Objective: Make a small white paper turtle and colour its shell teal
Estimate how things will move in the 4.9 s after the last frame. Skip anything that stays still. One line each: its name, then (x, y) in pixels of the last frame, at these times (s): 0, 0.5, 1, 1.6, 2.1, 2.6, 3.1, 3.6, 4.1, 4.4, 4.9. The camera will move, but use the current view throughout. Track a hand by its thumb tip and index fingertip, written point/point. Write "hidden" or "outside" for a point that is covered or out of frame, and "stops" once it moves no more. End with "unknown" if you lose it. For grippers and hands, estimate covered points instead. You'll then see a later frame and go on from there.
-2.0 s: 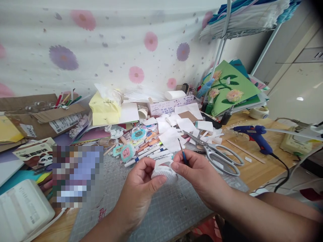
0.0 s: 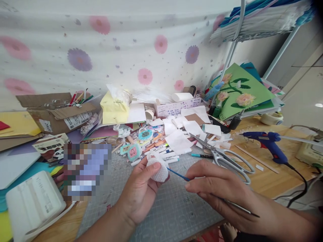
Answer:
small white paper turtle: (158, 169) (162, 174) (168, 185) (168, 176) (170, 185) (172, 177) (174, 184) (173, 187) (172, 189) stops
thin blue paintbrush: (212, 192) (214, 162) (191, 167) (195, 163) (195, 164) (195, 169) (196, 164) (194, 171) (195, 172) (197, 171) (188, 172)
left hand: (162, 162)/(160, 153) (169, 173)/(166, 168) (177, 184)/(170, 179) (175, 180)/(170, 178) (173, 178)/(166, 183) (171, 173)/(170, 175) (174, 176)/(170, 181) (175, 179)/(168, 183) (176, 179)/(169, 182) (175, 182)/(168, 184) (176, 189)/(177, 194)
right hand: (204, 193)/(184, 190) (207, 161)/(199, 171) (177, 165)/(184, 170) (182, 160)/(179, 162) (180, 177)/(177, 165) (174, 176)/(182, 176) (183, 170)/(184, 167) (186, 167)/(188, 175) (184, 170)/(187, 178) (184, 169)/(192, 178) (180, 184)/(186, 182)

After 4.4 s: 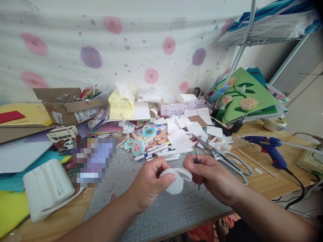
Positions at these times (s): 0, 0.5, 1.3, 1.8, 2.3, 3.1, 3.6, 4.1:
small white paper turtle: (174, 182) (171, 182) (179, 200) (172, 180) (172, 181) (172, 166) (175, 167) (168, 158)
thin blue paintbrush: (197, 167) (189, 168) (192, 170) (195, 168) (194, 165) (191, 161) (195, 162) (202, 158)
left hand: (176, 175)/(170, 177) (177, 183)/(178, 188) (183, 191)/(174, 192) (174, 170)/(168, 176) (175, 171)/(169, 176) (172, 164)/(170, 165) (174, 166)/(170, 169) (167, 158)/(164, 157)
right hand: (186, 164)/(193, 174) (181, 178)/(187, 177) (184, 185)/(191, 184) (183, 165)/(185, 170) (183, 165)/(186, 165) (175, 164)/(182, 168) (177, 166)/(184, 169) (202, 142)/(194, 151)

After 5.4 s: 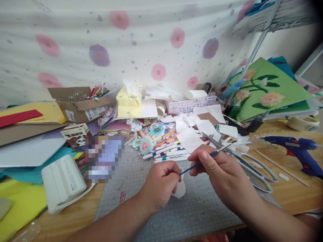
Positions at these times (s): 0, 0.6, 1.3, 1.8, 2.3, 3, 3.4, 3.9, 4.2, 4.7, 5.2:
thin blue paintbrush: (209, 157) (214, 159) (217, 161) (215, 162) (214, 161) (216, 160) (215, 165) (227, 175) (226, 176) (229, 174) (225, 178)
right hand: (198, 150)/(190, 160) (203, 151)/(195, 162) (197, 160)/(194, 172) (192, 160)/(190, 173) (194, 159)/(192, 172) (194, 160)/(196, 179) (189, 170)/(190, 176) (192, 175)/(190, 177) (191, 176)/(191, 176) (194, 174)/(194, 179) (192, 175)/(190, 177)

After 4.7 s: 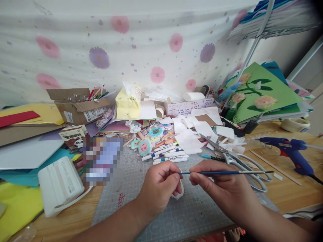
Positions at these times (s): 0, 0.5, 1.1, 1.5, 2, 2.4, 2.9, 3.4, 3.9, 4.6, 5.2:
thin blue paintbrush: (226, 173) (222, 177) (224, 173) (225, 181) (226, 175) (225, 170) (236, 177) (235, 187) (232, 182) (230, 180) (233, 183)
left hand: (179, 176)/(181, 180) (175, 177)/(178, 181) (179, 175)/(181, 175) (180, 173)/(178, 176) (179, 168)/(177, 169) (179, 172)/(176, 175) (184, 173)/(184, 178) (179, 177)/(182, 184) (178, 178)/(182, 184) (177, 181)/(183, 184) (181, 183)/(184, 186)
right hand: (192, 174)/(192, 179) (190, 175)/(189, 177) (192, 171)/(191, 176) (191, 176)/(190, 176) (195, 172)/(192, 173) (195, 168)/(196, 181) (199, 175)/(199, 182) (194, 181)/(194, 187) (195, 177)/(194, 186) (195, 178)/(194, 187) (196, 183)/(194, 187)

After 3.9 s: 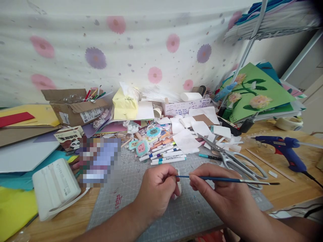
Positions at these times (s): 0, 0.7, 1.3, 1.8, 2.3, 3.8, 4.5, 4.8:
thin blue paintbrush: (228, 180) (226, 179) (229, 181) (229, 181) (228, 175) (232, 191) (233, 186) (232, 187)
left hand: (176, 178)/(179, 184) (174, 181)/(180, 184) (178, 182)/(182, 185) (180, 181)/(182, 185) (182, 182)/(183, 186) (182, 183)/(182, 185) stops
right hand: (192, 177)/(191, 185) (191, 178)/(191, 187) (193, 182)/(191, 186) (194, 182)/(190, 186) (195, 179)/(193, 183) (196, 188)/(189, 190) (196, 184)/(191, 187) (194, 184)/(190, 186)

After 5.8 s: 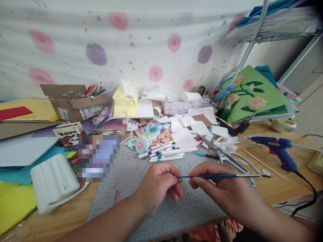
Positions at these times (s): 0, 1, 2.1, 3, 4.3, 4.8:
thin blue paintbrush: (224, 176) (230, 186) (225, 177) (221, 168) (273, 166) (269, 169)
left hand: (177, 180)/(180, 181) (180, 180)/(180, 182) (177, 183)/(181, 182) (180, 180)/(182, 182) outside outside
right hand: (192, 177)/(189, 181) (194, 183)/(189, 187) (193, 179)/(190, 184) (194, 174)/(195, 176) (247, 170)/(242, 174) (241, 176)/(237, 182)

